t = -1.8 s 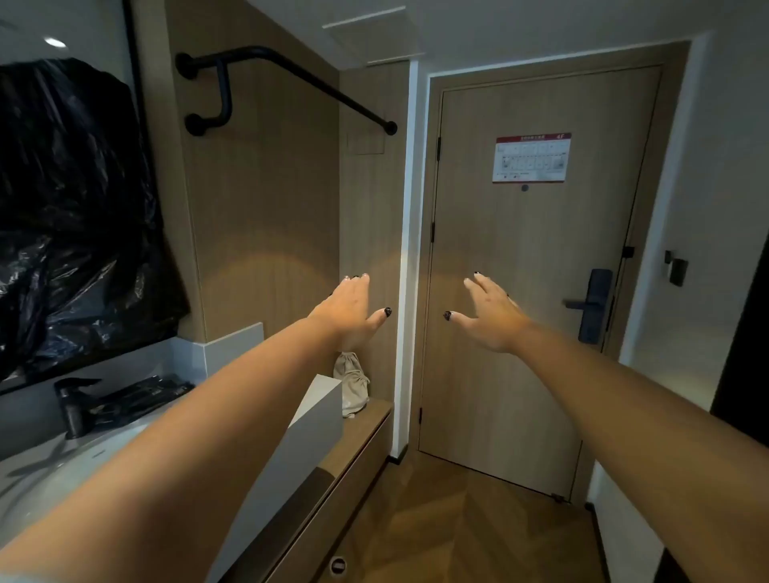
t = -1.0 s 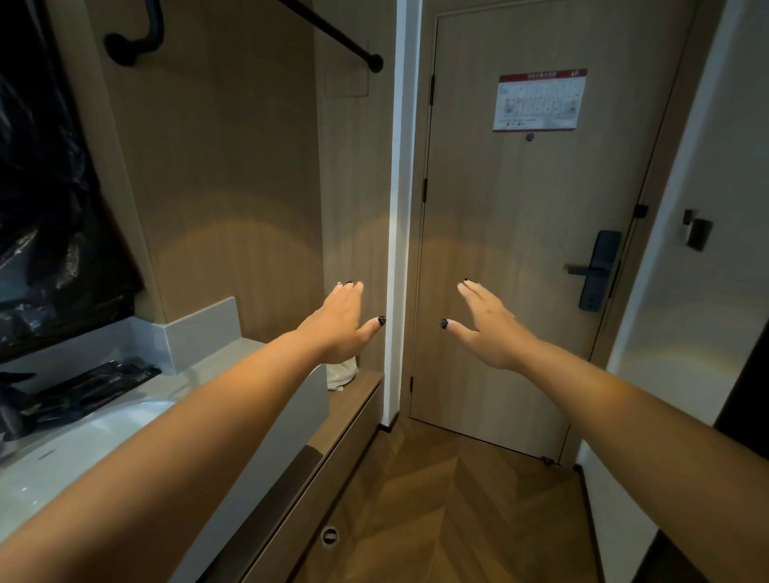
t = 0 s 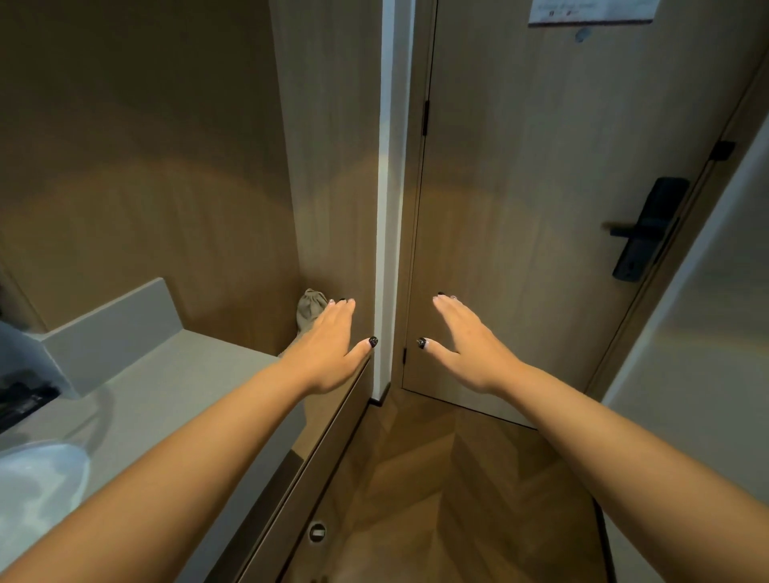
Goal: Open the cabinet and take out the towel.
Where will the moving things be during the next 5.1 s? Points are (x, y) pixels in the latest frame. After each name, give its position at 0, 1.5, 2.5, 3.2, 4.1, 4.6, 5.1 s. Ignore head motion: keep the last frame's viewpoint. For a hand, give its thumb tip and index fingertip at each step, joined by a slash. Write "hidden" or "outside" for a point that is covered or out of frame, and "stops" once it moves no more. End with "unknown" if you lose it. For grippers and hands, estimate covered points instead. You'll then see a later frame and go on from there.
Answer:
wooden drop-down cabinet door: (338, 439) (338, 439) (338, 439) (338, 439) (333, 440) (347, 446) (367, 464)
left hand: (369, 337)/(350, 296) (368, 316)/(348, 301) (373, 349)/(350, 344) (361, 428)/(342, 416) (336, 440)/(325, 432) (349, 449)/(345, 439) (383, 488)/(369, 464)
right hand: (423, 337)/(435, 292) (385, 310)/(380, 290) (387, 339)/(374, 328) (361, 418)/(349, 402) (349, 432)/(338, 419) (358, 432)/(352, 428) (390, 463)/(368, 457)

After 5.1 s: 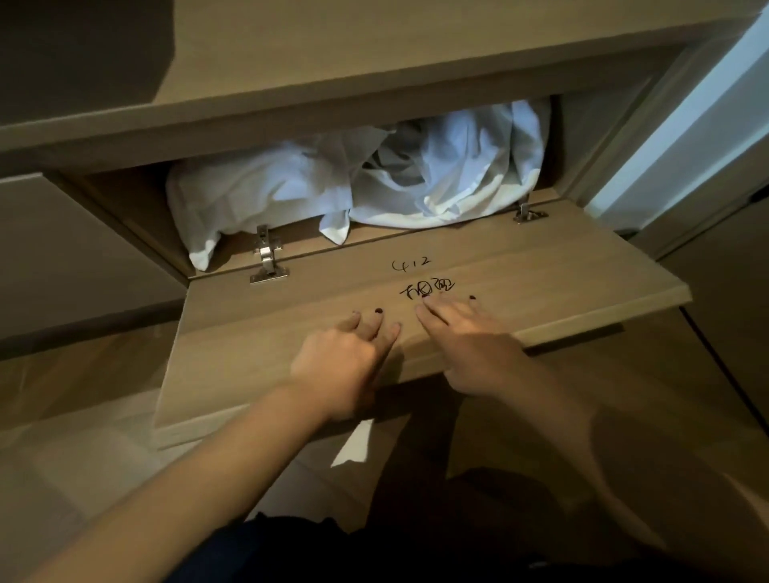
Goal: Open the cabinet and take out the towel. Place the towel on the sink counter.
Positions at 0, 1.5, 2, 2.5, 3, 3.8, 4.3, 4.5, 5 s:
white terry towel: (258, 192) (254, 194) (253, 192) (299, 224) (399, 287) (421, 13) (422, 40) outside hidden
left hand: (376, 388)/(399, 315) (288, 206)/(270, 195) (278, 204)/(255, 203) (311, 239)/(301, 232) (386, 281)/(372, 227) (433, 16)/outside outside outside unknown
right hand: (449, 362)/(415, 300) (404, 281)/(402, 224) (388, 277)/(395, 228) (391, 264)/(423, 202) (436, 237)/(437, 200) outside (487, 115)/(486, 69) outside unknown

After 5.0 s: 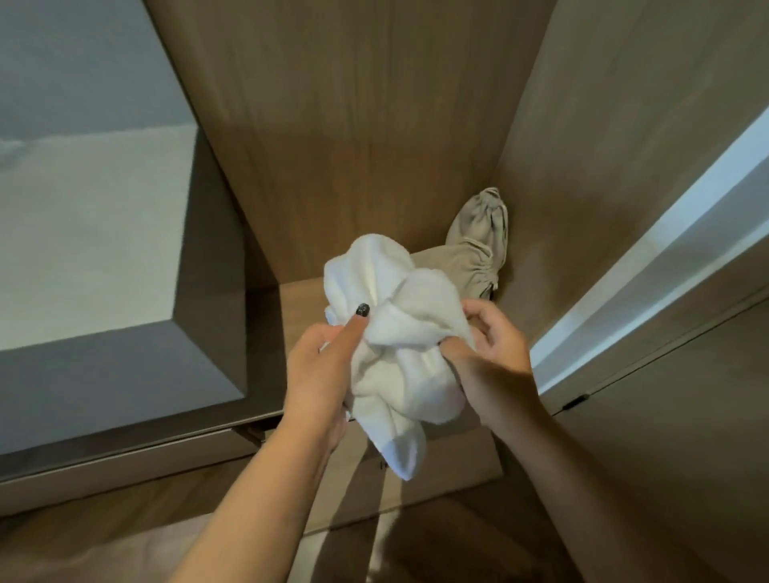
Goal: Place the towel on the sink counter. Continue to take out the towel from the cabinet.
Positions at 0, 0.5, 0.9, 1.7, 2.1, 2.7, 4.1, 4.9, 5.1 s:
white terry towel: (394, 337) outside outside outside (16, 124) outside hidden hidden hidden
crumpled white towel: (384, 402) (384, 402) (384, 402) (384, 402) (384, 402) (384, 402) (384, 402) (401, 380) (407, 388)
left hand: (365, 313)/(361, 336) (221, 94)/(274, 133) outside (21, 191)/outside (55, 177)/(21, 135) (8, 116)/outside (414, 453)/(400, 422) (403, 396)/(396, 391) (399, 389)/(398, 392)
right hand: (434, 339)/(439, 307) (342, 163)/(390, 74) outside (68, 208)/(65, 138) (89, 183)/(90, 131) (136, 180)/(148, 96) (443, 445)/(450, 422) (438, 413)/(438, 390) (437, 405)/(443, 377)

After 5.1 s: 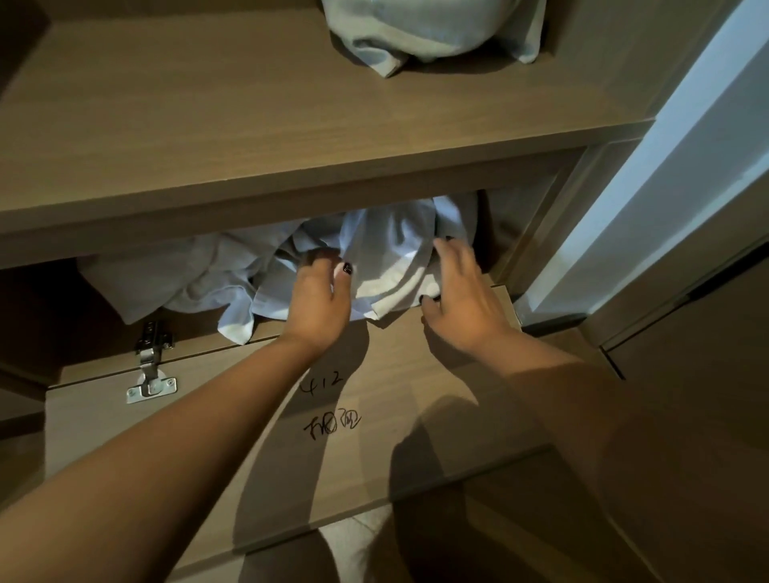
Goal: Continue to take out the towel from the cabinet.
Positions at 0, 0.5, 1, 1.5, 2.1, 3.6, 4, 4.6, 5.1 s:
crumpled white towel: (361, 264) (333, 288) (325, 309) (287, 310) (256, 372) (301, 359) (305, 341) (332, 348) (341, 316)
left hand: (341, 264)/(342, 276) (274, 278)/(294, 293) (335, 358)/(309, 351) (228, 340)/(230, 312) (186, 397)/(236, 368) (280, 382)/(271, 369) (283, 339)/(257, 282) (309, 348)/(304, 320) (281, 299)/(328, 292)
right hand: (425, 296)/(436, 238) (394, 310)/(403, 220) (394, 298)/(388, 225) (383, 285)/(374, 237) (374, 277)/(371, 235) (372, 241)/(386, 265) (350, 285)/(337, 303) (321, 397)/(311, 339) (362, 321)/(347, 280)

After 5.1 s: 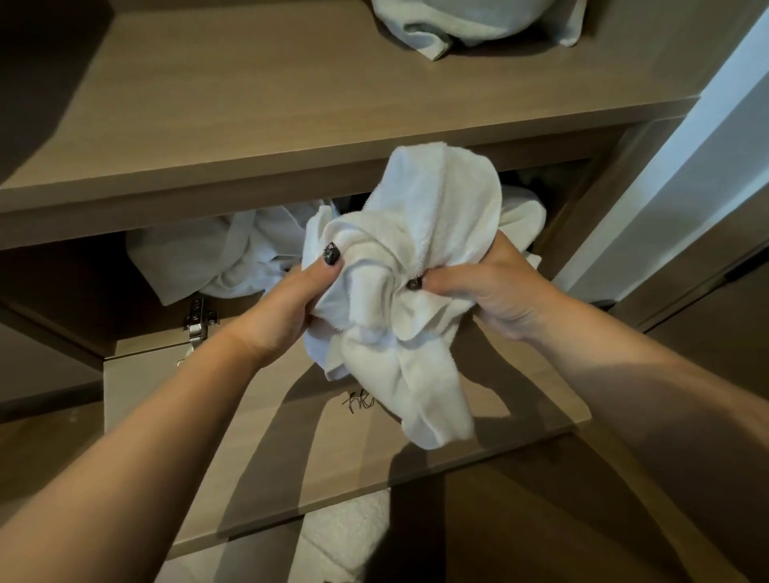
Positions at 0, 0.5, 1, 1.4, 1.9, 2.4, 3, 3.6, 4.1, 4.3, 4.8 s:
crumpled white towel: (396, 282) (344, 299) (307, 325) (308, 330) (332, 330) (343, 334) (334, 297) hidden hidden hidden hidden
white hemmed towel: (517, 219) (517, 219) (458, 257) (438, 263) (513, 336) (510, 334) (536, 265) hidden hidden hidden hidden
left hand: (356, 256)/(386, 258) (306, 285)/(311, 277) (301, 287)/(278, 285) (299, 280)/(276, 278) (337, 294)/(314, 289) (342, 293)/(326, 293) (295, 269)/(290, 273) unknown
right hand: (419, 284)/(408, 245) (423, 295)/(431, 241) (445, 301)/(437, 240) (465, 235)/(498, 242) (497, 350)/(522, 254) (508, 319)/(518, 282) (528, 284)/(532, 234) unknown

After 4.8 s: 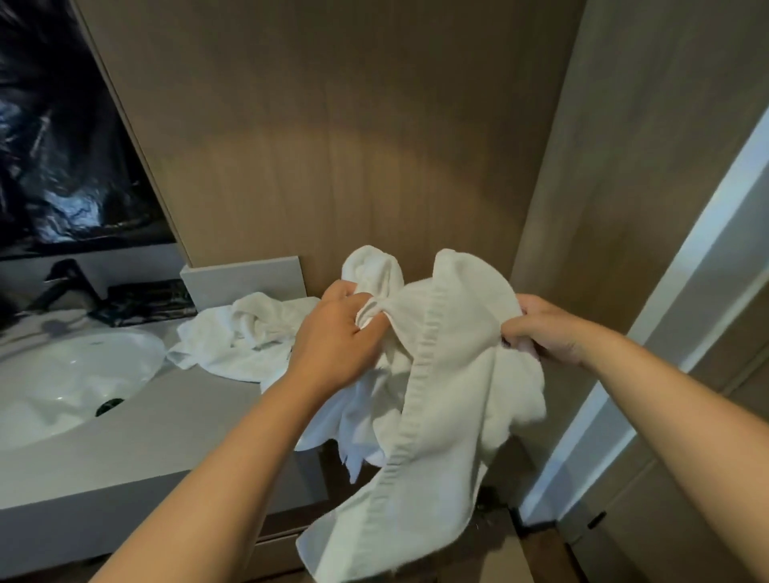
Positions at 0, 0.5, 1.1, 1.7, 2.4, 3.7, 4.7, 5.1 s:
crumpled white towel: (354, 367) (364, 295) (206, 282) (100, 177) (82, 252) (150, 194) (198, 341) (212, 340)
white hemmed towel: (451, 397) (431, 323) (428, 279) (251, 190) (263, 316) (306, 319) stops
left hand: (386, 309)/(371, 336) (383, 202)/(356, 224) (257, 202)/(237, 201) (96, 81)/(84, 109) (82, 206)/(68, 218) (107, 176)/(111, 174) (196, 324)/(191, 299) (206, 323)/(208, 310)
right hand: (497, 342)/(475, 323) (403, 305)/(427, 213) (422, 196)/(410, 205) (220, 22)/(216, 29) (255, 250)/(259, 237) (199, 199)/(197, 182) (225, 308)/(237, 293) (246, 315)/(252, 298)

